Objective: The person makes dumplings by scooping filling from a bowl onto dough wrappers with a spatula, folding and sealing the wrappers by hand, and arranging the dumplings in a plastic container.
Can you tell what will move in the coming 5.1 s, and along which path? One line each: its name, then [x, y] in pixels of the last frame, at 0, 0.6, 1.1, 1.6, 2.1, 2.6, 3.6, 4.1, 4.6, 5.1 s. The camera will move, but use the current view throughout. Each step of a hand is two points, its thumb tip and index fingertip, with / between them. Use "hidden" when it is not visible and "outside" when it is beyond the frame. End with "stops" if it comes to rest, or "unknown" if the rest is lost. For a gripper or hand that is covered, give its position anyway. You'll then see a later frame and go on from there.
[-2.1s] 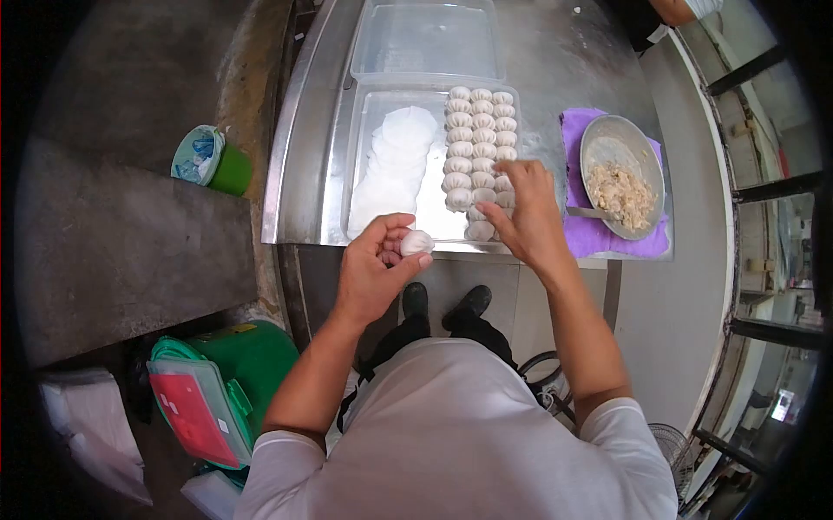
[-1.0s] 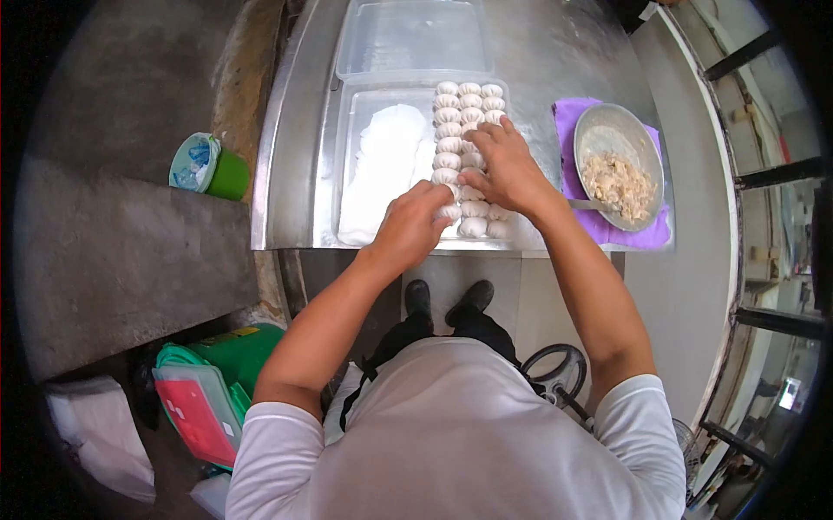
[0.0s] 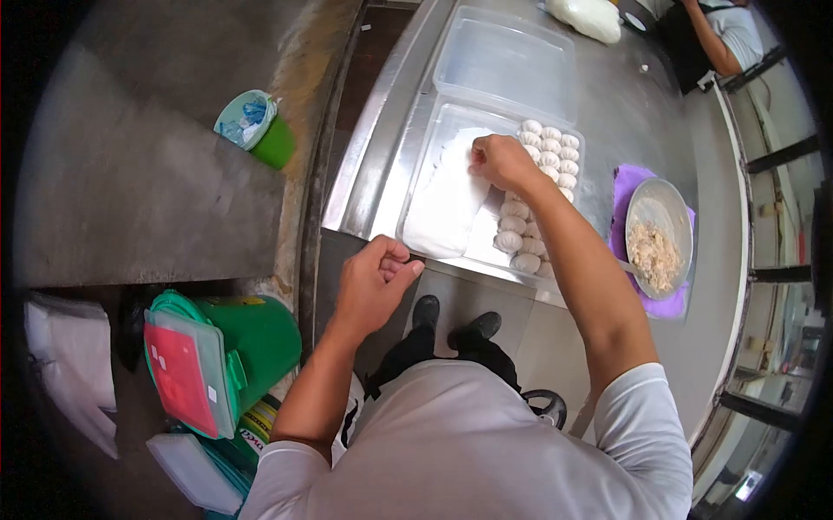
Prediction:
white dough dumpling wrapper: hidden hidden hidden [465, 149] [477, 150] [554, 160] [643, 337] [657, 319] [661, 314] [660, 312]
metal spatula: [630, 269] hidden hidden hidden hidden hidden [652, 281] [648, 276] [654, 278] [652, 283]
left hand: [418, 266]/[403, 259] [408, 271]/[397, 269] [404, 271]/[395, 267] [404, 266]/[395, 262] [404, 264]/[395, 261] [493, 187]/[493, 173] [641, 283]/[648, 275] [640, 276]/[646, 275] [646, 276]/[651, 272] [642, 290]/[646, 286]
right hand: [478, 164]/[478, 161] [472, 163]/[477, 159] [468, 154]/[471, 151] [481, 151]/[476, 149] [484, 142]/[488, 133] [586, 141]/[558, 130] [660, 332]/[648, 319] [676, 315]/[665, 303] [679, 309]/[668, 297] [678, 309]/[666, 293]

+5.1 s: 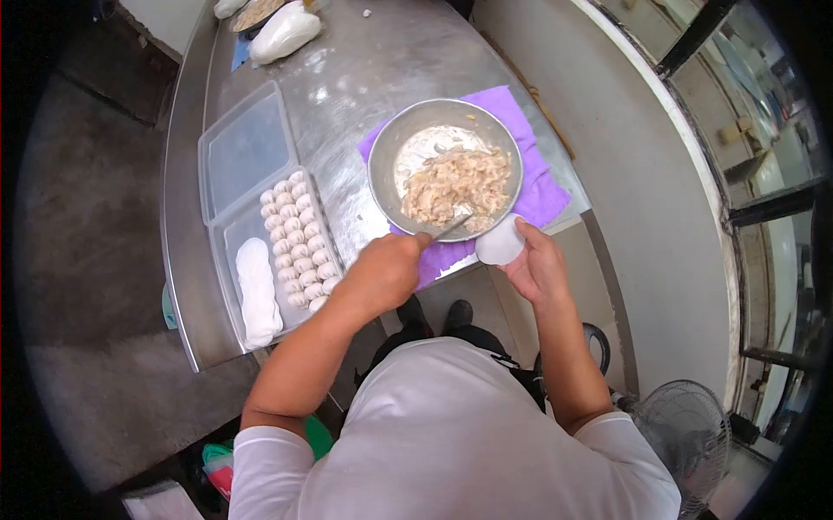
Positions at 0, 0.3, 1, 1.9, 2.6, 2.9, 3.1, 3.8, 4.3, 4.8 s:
white dough dumpling wrapper: [500, 240] [513, 235] [515, 244] [508, 244] [501, 244] [507, 243] [511, 242] [499, 250] [461, 242] [354, 310]
metal spatula: [449, 227] [483, 244] [457, 221] [448, 222] [443, 230] [480, 250] [466, 243] [468, 252] [386, 245] [386, 245]
left hand: [406, 262]/[427, 244] [431, 281]/[451, 258] [426, 243]/[444, 227] [416, 242]/[432, 226] [411, 250]/[425, 235] [431, 282]/[448, 263] [423, 272]/[441, 254] [419, 274]/[442, 255] [449, 235]/[457, 234] [364, 360]/[363, 285]
right hand: [521, 219]/[498, 212] [534, 216]/[510, 211] [535, 227]/[513, 223] [529, 223]/[507, 220] [524, 220]/[501, 219] [531, 220]/[503, 217] [537, 222]/[509, 216] [524, 222]/[495, 225] [473, 245]/[461, 223] [380, 340]/[369, 283]

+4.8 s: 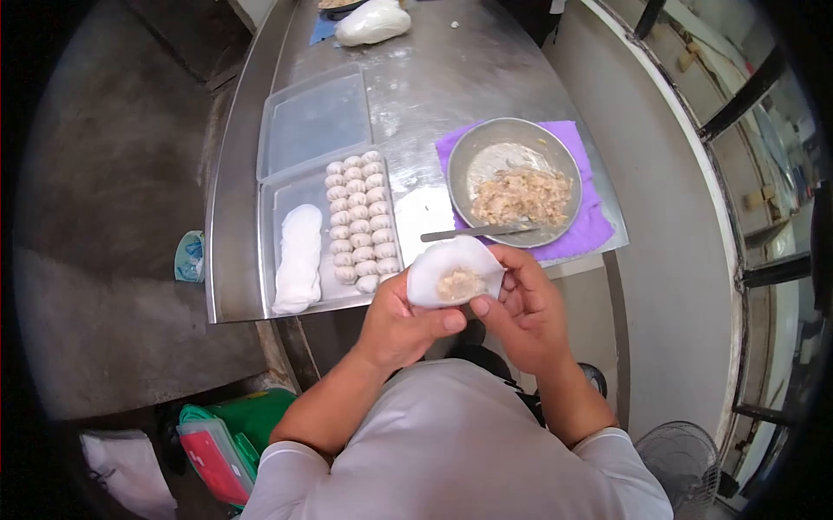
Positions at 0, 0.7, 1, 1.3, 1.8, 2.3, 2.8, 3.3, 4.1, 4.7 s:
white dough dumpling wrapper: [456, 273] [247, 349] [231, 357] [221, 366] [214, 371] [223, 370] [229, 365] [232, 355] [251, 358] [337, 356]
left hand: [463, 320]/[461, 255] [270, 371]/[253, 330] [255, 373]/[240, 339] [243, 383]/[229, 355] [229, 388]/[218, 361] [243, 387]/[231, 362] [248, 384]/[238, 359] [239, 367]/[232, 349] [258, 366]/[247, 350] [333, 351]/[330, 342]
right hand: [473, 307]/[478, 250] [283, 372]/[279, 317] [255, 362]/[248, 346] [240, 371]/[233, 361] [241, 379]/[231, 368] [236, 381]/[229, 370] [248, 373]/[235, 365] [253, 365]/[245, 357] [266, 366]/[264, 358] [352, 353]/[349, 340]

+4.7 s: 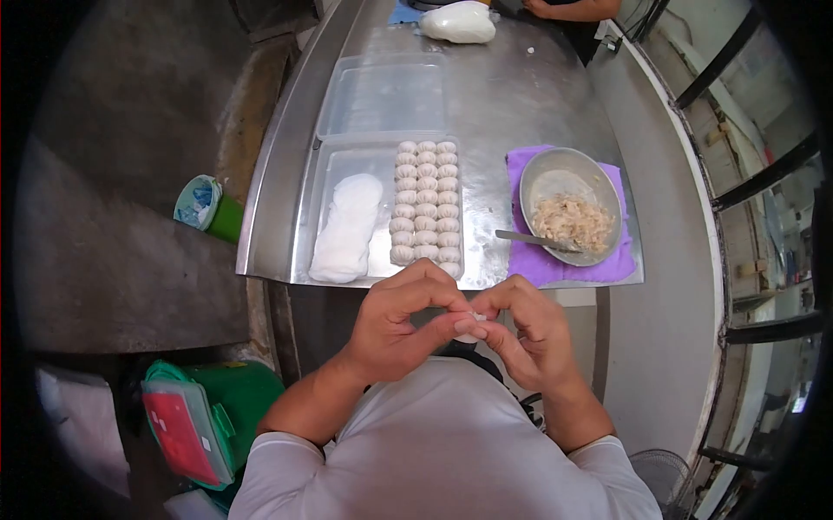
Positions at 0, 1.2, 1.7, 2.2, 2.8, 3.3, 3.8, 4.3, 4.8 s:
white dough dumpling wrapper: [470, 326] [429, 272] [402, 257] [395, 238] [374, 228] [395, 268] stops
left hand: [465, 321]/[463, 311] [428, 281]/[435, 250] [396, 265]/[405, 236] [389, 242]/[394, 216] [376, 240]/[371, 210] [390, 274]/[394, 256] [385, 277]/[387, 239] [412, 232]/[384, 215] [379, 184]/[377, 183]
right hand: [476, 326]/[480, 312] [443, 258]/[445, 276] [413, 235]/[414, 258] [406, 216]/[405, 236] [409, 209]/[412, 221] [405, 248]/[404, 230] [422, 255]/[426, 245] [457, 235]/[467, 218] [457, 229]/[465, 213]

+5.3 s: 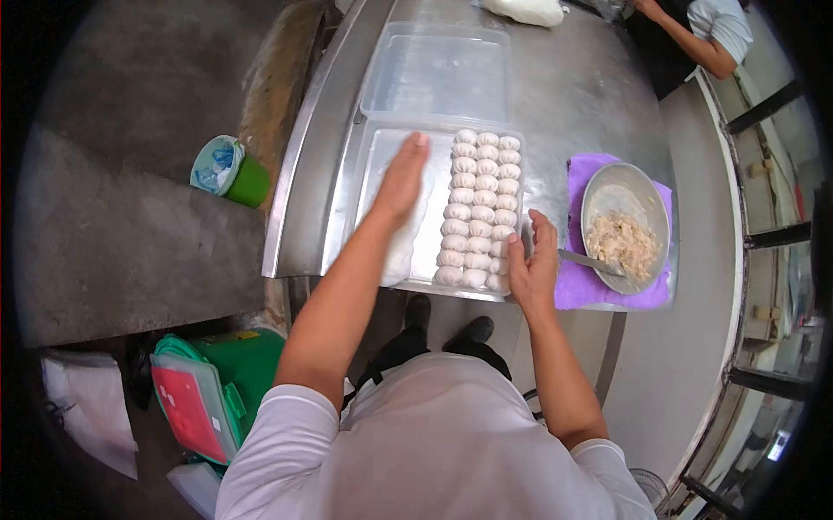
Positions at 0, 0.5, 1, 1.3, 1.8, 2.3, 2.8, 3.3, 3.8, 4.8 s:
white dough dumpling wrapper: hidden hidden [407, 180] [390, 177] [382, 190] [420, 161] [460, 182] [625, 323] [628, 319] [627, 313]
metal spatula: [588, 261] [588, 261] [588, 261] [588, 261] [588, 261] [588, 261] [588, 261] [614, 270] stops
stack of white dough wrappers: [397, 242] [373, 228] [392, 238] [388, 244] [386, 244] [393, 229] [396, 218] stops
left hand: [421, 138]/[417, 137] [350, 222]/[344, 200] [382, 219]/[387, 197] [382, 214]/[394, 195] [381, 212]/[391, 190] [370, 209]/[374, 184] [450, 173]/[451, 162] [578, 273]/[591, 257] [600, 281]/[609, 268] [609, 291]/[622, 282]
right hand: [521, 234]/[532, 214] [402, 174]/[407, 155] [407, 171]/[411, 159] [393, 200]/[401, 186] [392, 196]/[391, 184] [427, 153]/[421, 155] [513, 170]/[496, 165] [646, 316]/[632, 299] [650, 314]/[635, 302] [650, 310]/[634, 296]

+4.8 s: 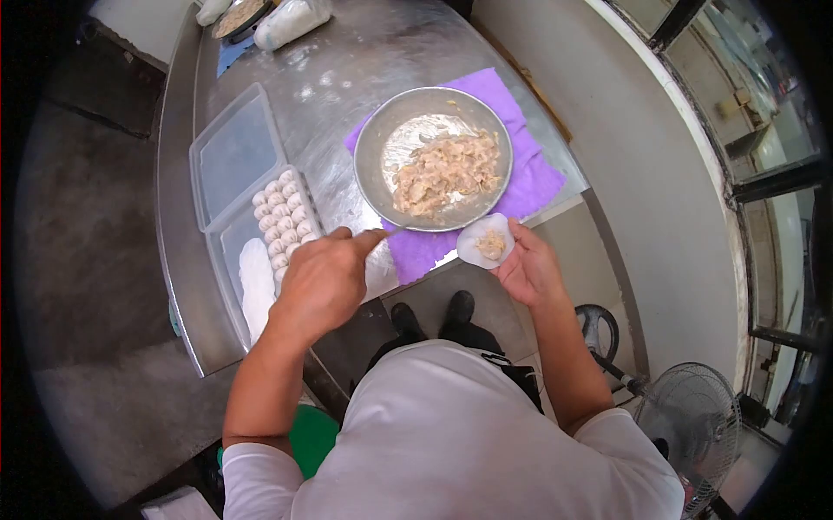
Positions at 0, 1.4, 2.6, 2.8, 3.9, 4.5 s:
white dough dumpling wrapper: [485, 242] [473, 255] [366, 287] [319, 339] [217, 429] [218, 436]
metal spatula: [401, 230] [447, 258] [425, 219] stops
left hand: [360, 266]/[389, 240] [379, 293]/[408, 267] [333, 314]/[346, 272] [332, 381]/[325, 313] [237, 437]/[216, 415] [240, 447]/[216, 425]
right hand: [514, 219]/[485, 217] [503, 223]/[468, 225] [396, 309]/[375, 261] [342, 357]/[310, 315] [223, 435]/[215, 420] [224, 440]/[218, 436]

